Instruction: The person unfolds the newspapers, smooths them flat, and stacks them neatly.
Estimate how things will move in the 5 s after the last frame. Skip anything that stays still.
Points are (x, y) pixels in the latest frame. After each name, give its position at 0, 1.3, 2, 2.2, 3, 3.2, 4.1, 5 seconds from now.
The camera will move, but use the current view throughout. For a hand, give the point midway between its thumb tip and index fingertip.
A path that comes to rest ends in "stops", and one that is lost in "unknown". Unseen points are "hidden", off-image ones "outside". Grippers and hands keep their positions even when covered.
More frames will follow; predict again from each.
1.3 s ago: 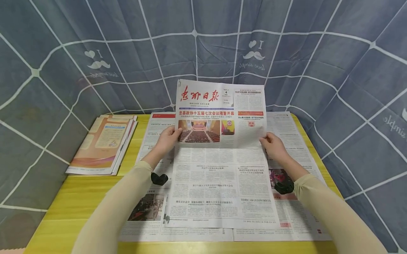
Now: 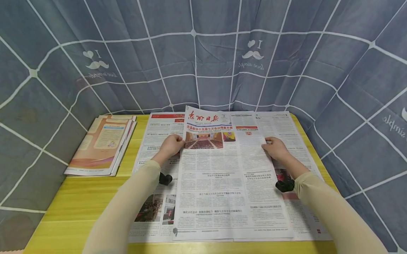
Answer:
white newspaper with red masthead: (226, 159) (232, 162) (234, 162) (234, 162) (235, 162) (236, 162) (232, 171) (235, 174)
left hand: (182, 144) (212, 143) (234, 166) stops
right hand: (263, 142) (269, 143) (270, 143) (271, 144) (269, 148) (266, 147) (256, 147) (256, 150)

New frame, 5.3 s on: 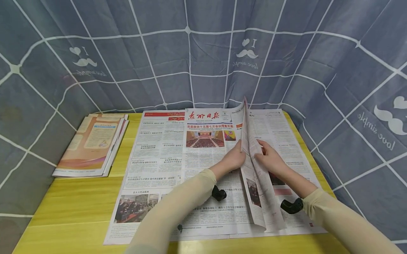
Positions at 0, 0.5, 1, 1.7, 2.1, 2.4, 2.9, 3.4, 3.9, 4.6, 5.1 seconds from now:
white newspaper with red masthead: (233, 173) (241, 167) (238, 164) (230, 163) (224, 162) (222, 162) stops
left hand: (240, 144) (236, 141) (227, 137) (197, 130) (176, 128) (158, 129) (136, 130) (130, 139) (130, 148) (131, 155) (132, 157)
right hand: (255, 146) (264, 146) (265, 146) (270, 144) (279, 141) (291, 139) (309, 136) (313, 140) (310, 150) (308, 155) (308, 156)

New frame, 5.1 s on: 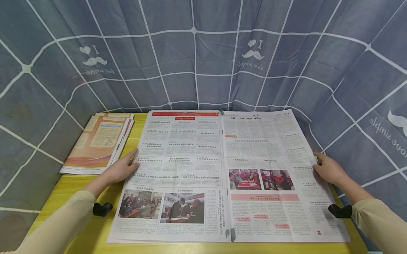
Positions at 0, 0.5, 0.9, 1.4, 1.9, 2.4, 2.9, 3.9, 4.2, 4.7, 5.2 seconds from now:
left hand: (136, 156) (137, 156) (139, 157) (139, 158) (140, 158) (139, 158) (135, 161) (122, 150) (107, 151) (86, 161) (81, 162)
right hand: (315, 159) (314, 159) (310, 159) (310, 159) (310, 160) (309, 161) (314, 168) (269, 149) (244, 150) (204, 158) (182, 162)

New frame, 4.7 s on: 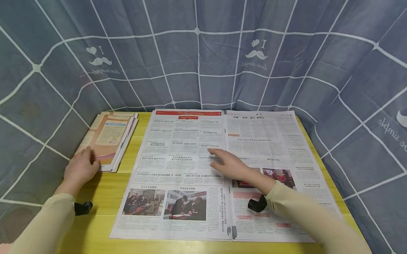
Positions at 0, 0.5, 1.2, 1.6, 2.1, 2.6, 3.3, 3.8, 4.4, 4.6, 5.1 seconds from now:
newspaper with orange advertisement page: (106, 140) (106, 140) (105, 140) (106, 140) (109, 140) (110, 135) (141, 117) (177, 129) (197, 138) (205, 140) (225, 145)
left hand: (92, 159) (87, 160) (85, 159) (84, 156) (79, 158) (83, 146) (114, 128) (150, 137) (174, 143) (182, 143) (204, 148)
right hand: (207, 156) (185, 160) (176, 161) (173, 161) (173, 160) (173, 157) (175, 145) (189, 137) (210, 140) (218, 141) (240, 144)

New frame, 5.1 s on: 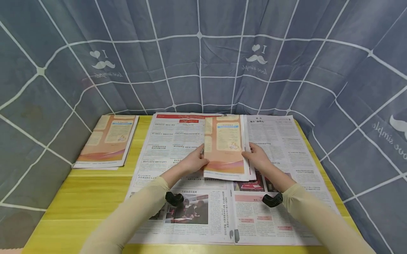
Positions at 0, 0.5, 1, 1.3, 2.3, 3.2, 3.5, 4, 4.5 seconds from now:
left hand: (205, 151) (212, 152) (212, 154) (211, 155) (215, 164) (215, 165) unknown
right hand: (241, 147) (246, 150) (246, 153) (246, 152) (252, 150) (249, 157) (241, 162) (232, 163) (218, 154)

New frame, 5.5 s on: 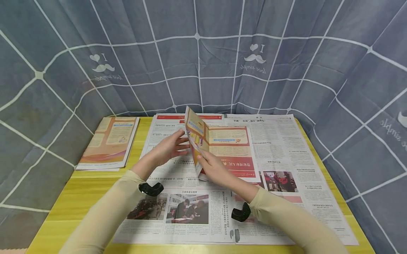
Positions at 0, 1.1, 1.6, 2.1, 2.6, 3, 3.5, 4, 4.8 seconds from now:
left hand: (182, 130) (171, 142) (169, 145) (170, 146) (170, 149) (171, 156) (170, 152) (177, 158) (176, 160)
right hand: (194, 151) (239, 147) (257, 144) (254, 149) (248, 151) (251, 151) (251, 151) (245, 154) (242, 165)

